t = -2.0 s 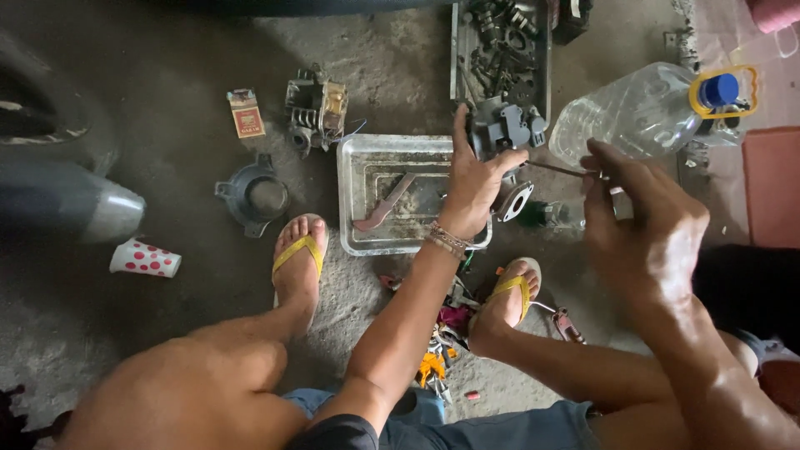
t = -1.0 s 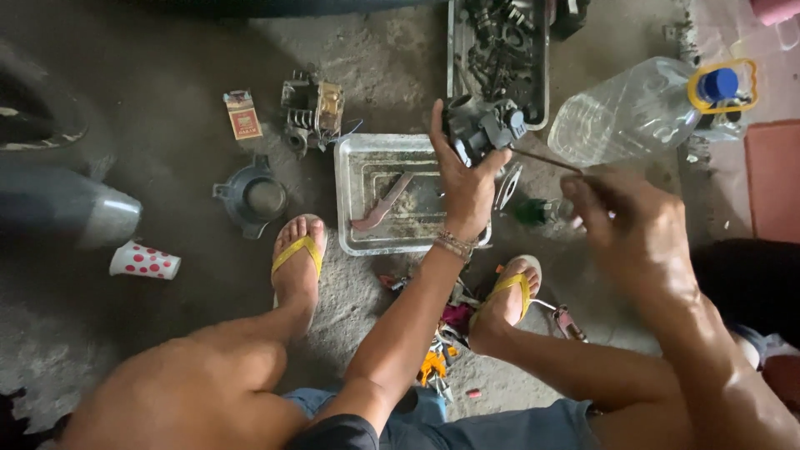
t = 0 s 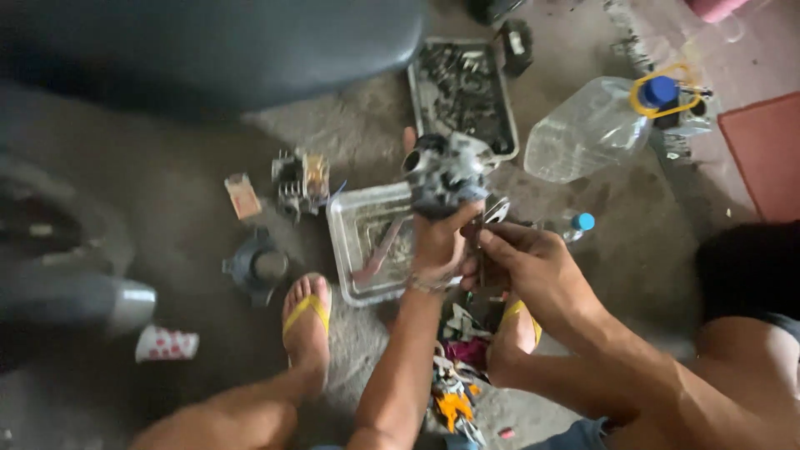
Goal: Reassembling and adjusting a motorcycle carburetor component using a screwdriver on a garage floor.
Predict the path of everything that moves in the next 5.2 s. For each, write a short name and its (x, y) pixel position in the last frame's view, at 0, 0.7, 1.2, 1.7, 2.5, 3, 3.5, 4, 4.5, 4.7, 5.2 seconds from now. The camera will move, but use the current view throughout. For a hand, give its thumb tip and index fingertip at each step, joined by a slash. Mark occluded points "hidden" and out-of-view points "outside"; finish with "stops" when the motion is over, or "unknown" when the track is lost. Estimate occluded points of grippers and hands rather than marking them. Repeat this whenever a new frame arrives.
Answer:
grey metal carburetor assembly: (448, 175) (458, 200) (488, 201) (465, 216) (480, 231) (476, 217) (497, 218) (501, 214) (501, 216) (504, 214) (489, 199)
thin metal screwdriver: (481, 256) (501, 221) (542, 183) (517, 218) (528, 280) (561, 197) (550, 216) (566, 236) (568, 242) (565, 243) hidden
left hand: (491, 212)/(409, 143) (390, 204)/(439, 154) (457, 241)/(469, 138) (410, 239)/(446, 140) (428, 244)/(492, 142) (434, 235)/(474, 122) (458, 238)/(478, 120) (458, 219)/(496, 129) (456, 193)/(521, 138) (447, 179)/(520, 143) (448, 190)/(474, 174)
right hand: (487, 236)/(477, 237) (501, 246)/(493, 247) (574, 218)/(555, 187) (538, 239)/(513, 224) (527, 270)/(510, 276) (569, 226)/(550, 215) (543, 233)/(548, 212) (558, 249)/(562, 226) (550, 263)/(561, 183) (554, 256)/(557, 193) (542, 227)/(540, 178)

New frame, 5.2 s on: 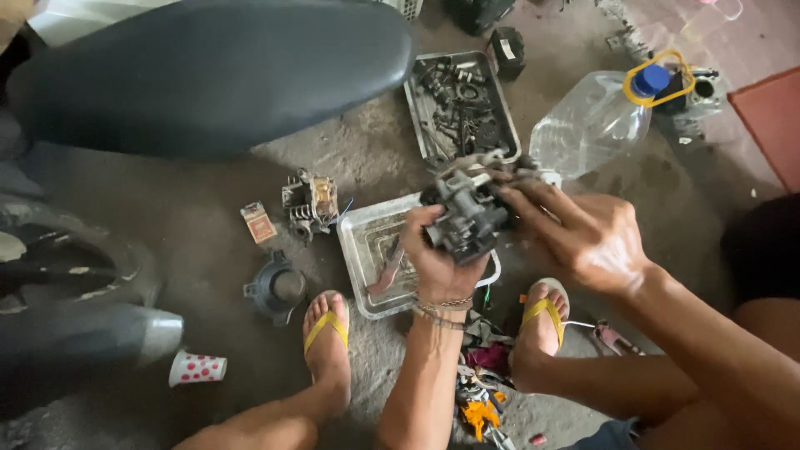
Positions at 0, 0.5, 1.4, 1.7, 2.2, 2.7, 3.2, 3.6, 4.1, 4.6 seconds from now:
grey metal carburetor assembly: (470, 212) (466, 209) (474, 211) (485, 202) (484, 200) (467, 197) (481, 222) (464, 219) (379, 203) (401, 199)
left hand: (432, 209)/(454, 190) (429, 205)/(450, 187) (435, 204)/(474, 169) (437, 184)/(484, 165) (428, 177)/(482, 171) (421, 199)/(457, 168) (437, 249)/(465, 139) (431, 229)/(460, 195) (339, 202)/(379, 181) (358, 194)/(370, 179)
right hand: (525, 231)/(510, 187) (522, 227)/(506, 186) (541, 238)/(517, 186) (566, 216)/(543, 158) (529, 235)/(524, 161) (529, 217)/(536, 145) (543, 235)/(525, 162) (518, 227)/(516, 156) (485, 361)/(492, 361) (448, 350)/(452, 341)

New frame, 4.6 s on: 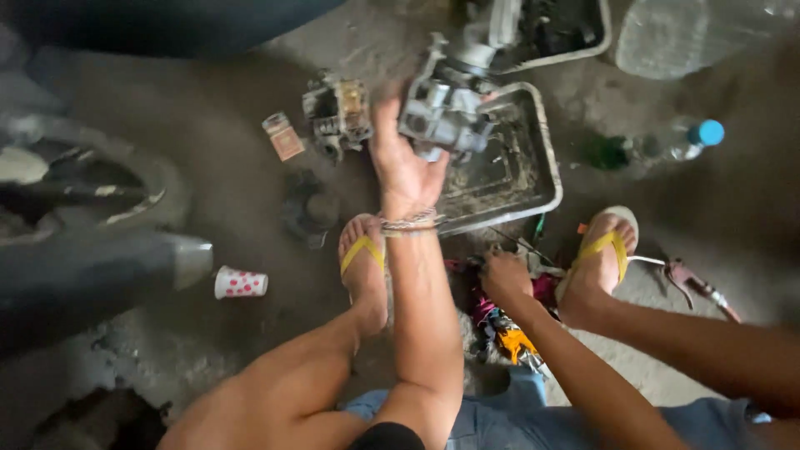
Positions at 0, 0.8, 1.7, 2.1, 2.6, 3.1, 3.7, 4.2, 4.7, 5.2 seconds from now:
grey metal carburetor assembly: (448, 106) (481, 82) (547, 107) (528, 108) (535, 105) (536, 99) (540, 99) (559, 101) (551, 106) (544, 102)
curved rubber hose: hidden hidden (659, 85) (667, 85) (674, 85) (684, 102) (724, 78) (706, 104) (681, 90) (671, 82)
left hand: (394, 100)/(409, 79) (419, 79)/(441, 44) (519, 116)/(517, 99) (508, 147)/(497, 89) (495, 106)/(502, 91) (527, 126)/(514, 80) (492, 86)/(507, 66) (520, 94)/(537, 71) (515, 95)/(535, 67) (506, 93)/(521, 60)
right hand: (487, 272)/(491, 263) (612, 207)/(612, 169) (672, 115)/(693, 74) (663, 112)/(674, 80) (678, 99)/(671, 68) (681, 93)/(670, 56) outside outside outside (795, 15)/(743, 36)

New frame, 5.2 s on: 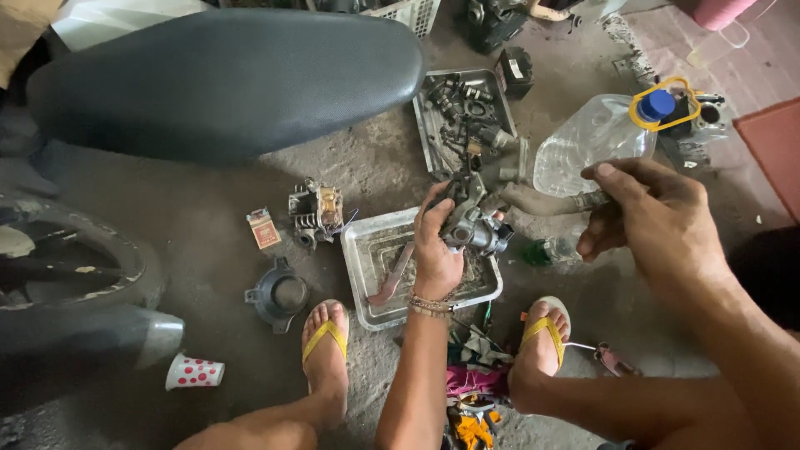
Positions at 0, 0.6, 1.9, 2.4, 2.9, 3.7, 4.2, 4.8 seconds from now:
grey metal carburetor assembly: (475, 214) (468, 221) (492, 230) (505, 223) (504, 218) (511, 226) (502, 225) (511, 223)
curved rubber hose: (552, 204) (534, 212) (552, 219) (560, 216) (553, 221) (548, 223) (561, 251) (572, 254)
left hand: (447, 207)/(456, 185) (443, 205)/(457, 194) (486, 237)/(482, 202) (483, 222)/(491, 203) (481, 209)/(486, 197) (488, 194)/(501, 210) (469, 201)/(491, 207) (477, 200)/(489, 207)
right hand: (607, 170)/(586, 179) (555, 234)/(569, 202) (541, 233)/(547, 206) (547, 219)/(550, 189) (541, 224)/(536, 192) (541, 212)/(546, 199) (557, 226)/(549, 196) (557, 222)/(576, 204)

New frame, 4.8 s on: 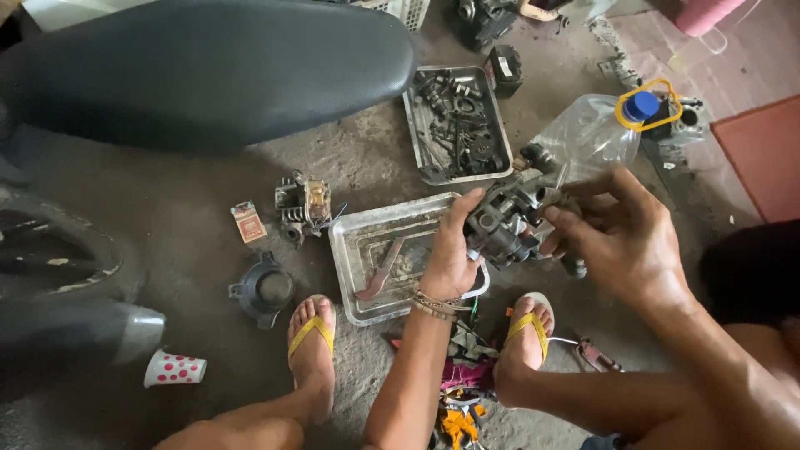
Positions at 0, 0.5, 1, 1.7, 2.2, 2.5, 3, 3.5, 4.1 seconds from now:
curved rubber hose: (568, 254) (558, 261) (574, 258) (560, 209) (569, 200) (570, 201) (566, 203) (572, 204) (583, 218)
left hand: (473, 197)/(485, 204) (473, 203)/(485, 190) (473, 196)/(487, 199) (481, 198)/(496, 200) (491, 212)/(503, 199) (503, 231)/(507, 199) (490, 204)/(504, 200) (486, 207)/(502, 202) (486, 208)/(497, 201)
right hand: (554, 222)/(573, 204) (561, 219)/(565, 191) (582, 190)/(565, 204) (544, 222)/(562, 208) (563, 212)/(558, 194) (562, 210)/(555, 194) (570, 210)/(567, 206) (560, 225)/(559, 189) (576, 247)/(586, 159)

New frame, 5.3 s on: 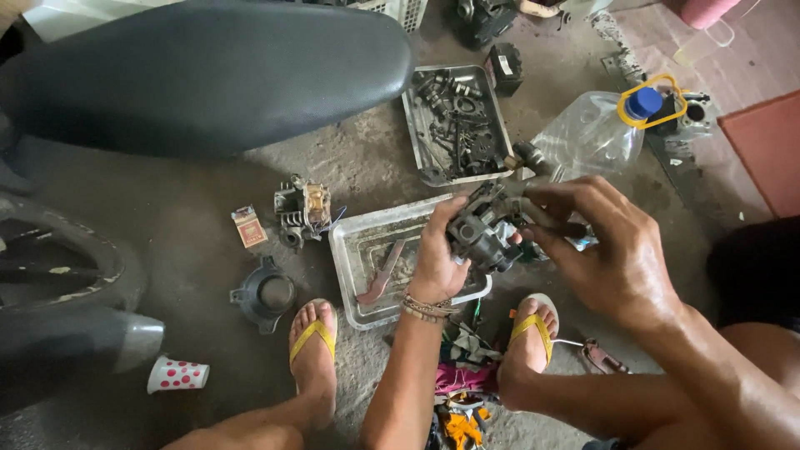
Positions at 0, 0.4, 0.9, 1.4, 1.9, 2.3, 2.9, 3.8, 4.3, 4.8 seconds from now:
grey metal carburetor assembly: (484, 226) (483, 223) (498, 228) (503, 232) (507, 233) (508, 234) (509, 236) (506, 238) (503, 245) (509, 254)
curved rubber hose: (550, 220) (543, 220) (541, 211) (575, 213) (581, 223) (572, 214) (569, 222) (569, 227) (565, 234) (570, 244)
left hand: (455, 203)/(470, 200) (456, 197)/(481, 197) (470, 205)/(488, 203) (477, 205)/(494, 206) (476, 211)/(491, 205) (479, 208)/(495, 204) (483, 205)/(500, 208) (488, 234)/(498, 205) (473, 215)/(497, 221) (491, 244)/(500, 232)
right hand: (529, 238)/(528, 193) (529, 232)/(518, 202) (555, 226)/(534, 215) (553, 221)/(545, 204) (583, 255)/(556, 198) (571, 240)/(569, 183) (557, 245)/(564, 215) (571, 257)/(569, 230) (569, 256)/(561, 227) (571, 269)/(562, 243)

